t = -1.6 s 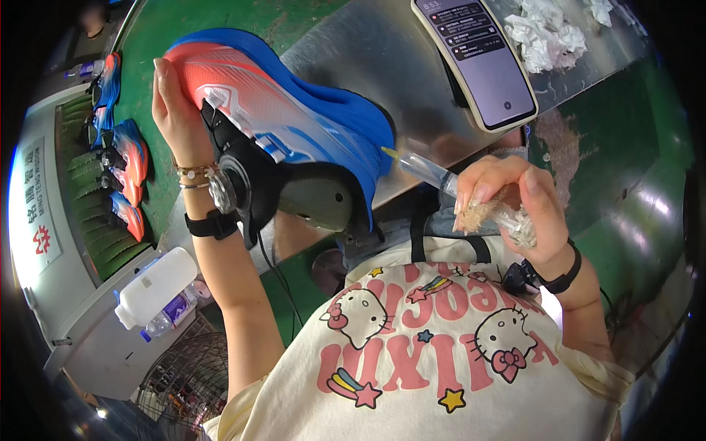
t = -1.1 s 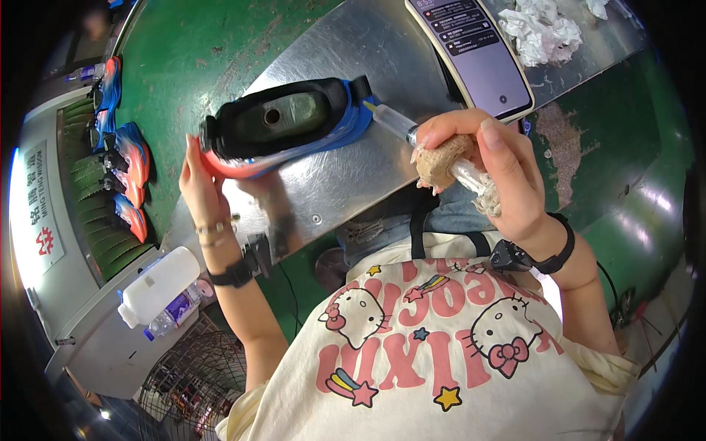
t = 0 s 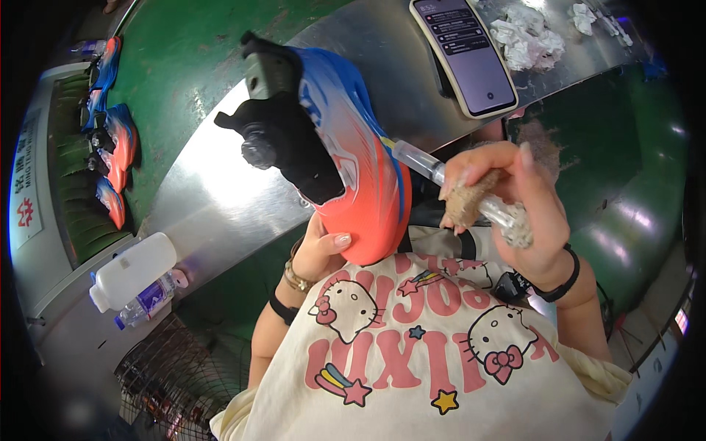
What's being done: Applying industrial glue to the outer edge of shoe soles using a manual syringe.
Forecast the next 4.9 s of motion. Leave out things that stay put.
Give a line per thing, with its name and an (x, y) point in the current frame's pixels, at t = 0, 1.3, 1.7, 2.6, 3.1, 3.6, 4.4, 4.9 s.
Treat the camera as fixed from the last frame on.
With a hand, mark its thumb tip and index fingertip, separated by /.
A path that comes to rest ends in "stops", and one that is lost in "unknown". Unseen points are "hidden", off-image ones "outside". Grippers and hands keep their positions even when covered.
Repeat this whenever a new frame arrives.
glue syringe with padded grip: (458, 185) (553, 172) (549, 160) (594, 141) (575, 89) (600, 66) (576, 45) (621, 31)
coral and blue sneaker: (331, 149) (381, 86) (389, 50) (347, 13) (128, 105) (123, 122) stops
left hand: (348, 238)/(366, 195) (465, 111)/(467, 85) (458, 69)/(468, 71) (397, 40)/(416, 47) (124, 127)/(135, 109) (637, 177)/(653, 119) outside outside
right hand: (537, 145)/(473, 176) (642, 214)/(580, 185) (634, 218)/(569, 188) (661, 204)/(611, 149) (597, 83)/(576, 65) (622, 58)/(600, 43) (589, 28)/(568, 26) unknown

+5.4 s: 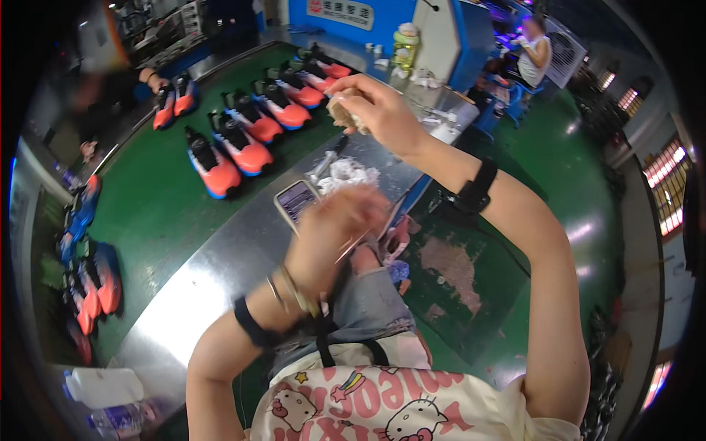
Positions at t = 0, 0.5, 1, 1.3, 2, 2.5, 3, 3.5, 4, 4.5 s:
glue syringe with padded grip: (344, 111) (279, 136) (147, 187) (141, 214) (100, 167) (107, 169) (134, 194) (135, 192) (147, 192) (145, 195)
left hand: (362, 224)/(373, 222) (263, 95)/(286, 103) (134, 159)/(141, 164) (136, 186)/(140, 191) (92, 156)/(94, 144) (110, 149)/(115, 141) (137, 175)/(135, 174) (142, 169)/(140, 169) (144, 171)/(147, 167) (148, 174)/(146, 170)
right hand: (336, 100)/(328, 101) (277, 154)/(263, 137) outside unknown

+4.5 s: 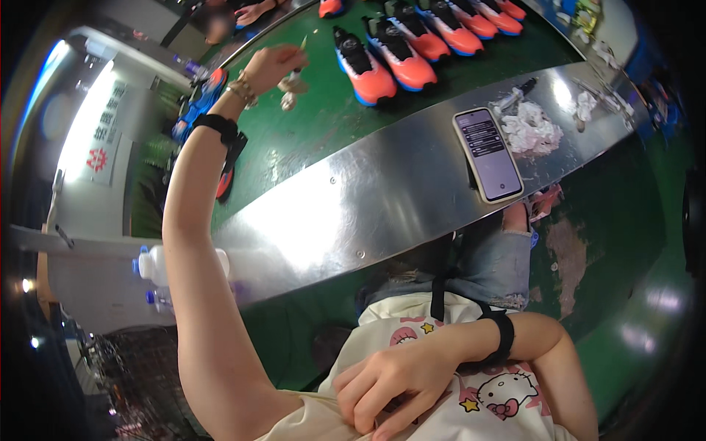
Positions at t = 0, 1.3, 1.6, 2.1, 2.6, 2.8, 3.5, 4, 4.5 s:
glue syringe with padded grip: (292, 79) (554, 166) (557, 163) (571, 162) (558, 168) (539, 173) (525, 192) (487, 192) (466, 209)
coral and blue sneaker: (418, 32) (418, 32) (413, 30) (381, 91) (351, 234) (372, 179) (425, 122) (404, 155) (387, 166)
left hand: (300, 58)/(297, 55) (427, 45)/(439, 58) (415, 32)/(420, 43) (331, 152)/(349, 152) (284, 233)/(281, 220) (368, 167)/(352, 126) (443, 175)/(433, 107) (373, 123)/(370, 89) (339, 101)/(347, 91)
right hand: outside/(390, 436) (546, 181)/(554, 152) (564, 173)/(558, 152) (594, 174)/(574, 149) (586, 165)/(565, 146) (623, 211)/(584, 183) (597, 206)/(583, 214) (547, 196)/(529, 204) (518, 208)/(485, 197)

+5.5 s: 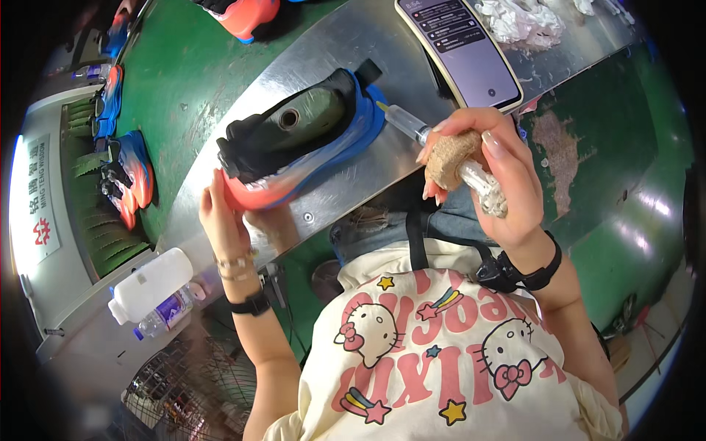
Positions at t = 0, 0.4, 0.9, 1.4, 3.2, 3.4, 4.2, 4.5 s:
glue syringe with padded grip: (441, 149) (444, 162) (498, 215) (593, 235) (621, 114) (620, 109) (598, 76) (593, 76)
coral and blue sneaker: (300, 138) (338, 178) (368, 177) (407, 125) (129, 166) (149, 145) (142, 153) (142, 153)
coral and blue sneaker: (240, 15) (240, 15) (240, 15) (240, 15) (240, 15) (240, 15) (239, 75) (311, 211)
left hand: (213, 172)/(225, 183) (322, 259)/(333, 236) (388, 263)/(402, 217) (463, 161)/(478, 106) (138, 154)/(148, 140) (153, 152)/(166, 145) (209, 156)/(235, 137) (295, 290)/(292, 261)
right hand: (497, 137)/(445, 129) (497, 140)/(444, 131) (555, 197)/(510, 190) (663, 287)/(648, 247) (660, 160)/(641, 111) (651, 139)/(632, 98) (627, 95)/(604, 64) (620, 83)/(599, 57)

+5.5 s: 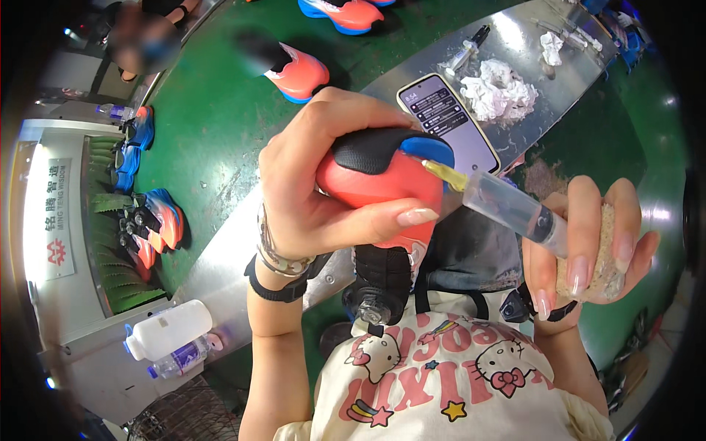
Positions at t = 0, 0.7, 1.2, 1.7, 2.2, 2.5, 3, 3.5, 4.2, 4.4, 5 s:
glue syringe with padded grip: (535, 223) (471, 205) (445, 227) (456, 231) (450, 208) (442, 213) (447, 228) (508, 242) (545, 230) (546, 228) (534, 229)
coral and blue sneaker: (386, 204) (355, 177) (322, 187) (312, 195) (320, 192) (320, 216) (360, 232) (381, 212) (402, 183) (404, 177) (392, 146)
left hand: (425, 229)/(378, 110) (301, 140)/(277, 88) (228, 118)/(241, 96) (225, 121)/(222, 107) (236, 182)/(250, 184) (258, 263)/(272, 262) (366, 309)/(367, 282) (424, 278)/(435, 232) (473, 198)/(471, 168) (474, 189)/(469, 158) (461, 151)/(472, 149)
right hand: (652, 231)/(616, 251) (555, 191)/(525, 223) (510, 208)/(472, 240) (520, 212)/(476, 238) (497, 189)/(453, 202) (490, 190)/(445, 205) (495, 198)/(456, 215) (569, 212)/(525, 222) (609, 238)/(571, 224) (608, 242)/(570, 226) (598, 266)/(561, 247)

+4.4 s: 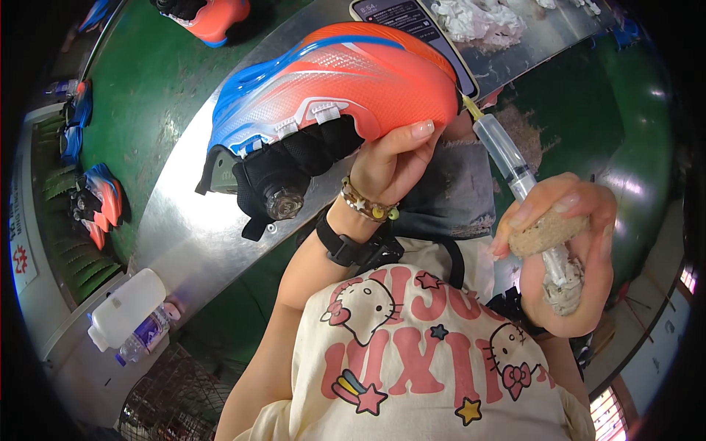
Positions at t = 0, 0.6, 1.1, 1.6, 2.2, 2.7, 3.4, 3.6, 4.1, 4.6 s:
glue syringe with padded grip: (527, 193) (510, 195) (522, 196) (576, 129) (567, 75) (573, 69) (579, 89) (565, 72) (558, 74) (555, 158)
coral and blue sneaker: (331, 110) (310, 72) (318, 57) (129, 127) (109, 158) (110, 166) stops
coral and blue sneaker: hidden hidden hidden outside outside outside outside (266, 199) (229, 190) (235, 132)
left hand: (424, 126)/(419, 86) (398, 71)/(420, 72) (394, 48)/(413, 45) (120, 147)/(144, 125) (105, 143)/(108, 132) outside (235, 63)/(260, 50) (267, 296)/(272, 261) (130, 217)/(133, 194) (278, 121)/outside
right hand: (616, 234)/(564, 198) (602, 273)/(550, 231) (602, 276)/(543, 226) (631, 182)/(603, 128) (603, 96)/(580, 67) (608, 87)/(580, 65) (611, 101)/(585, 75) (599, 82)/(570, 52) (597, 79)/(560, 44) unknown

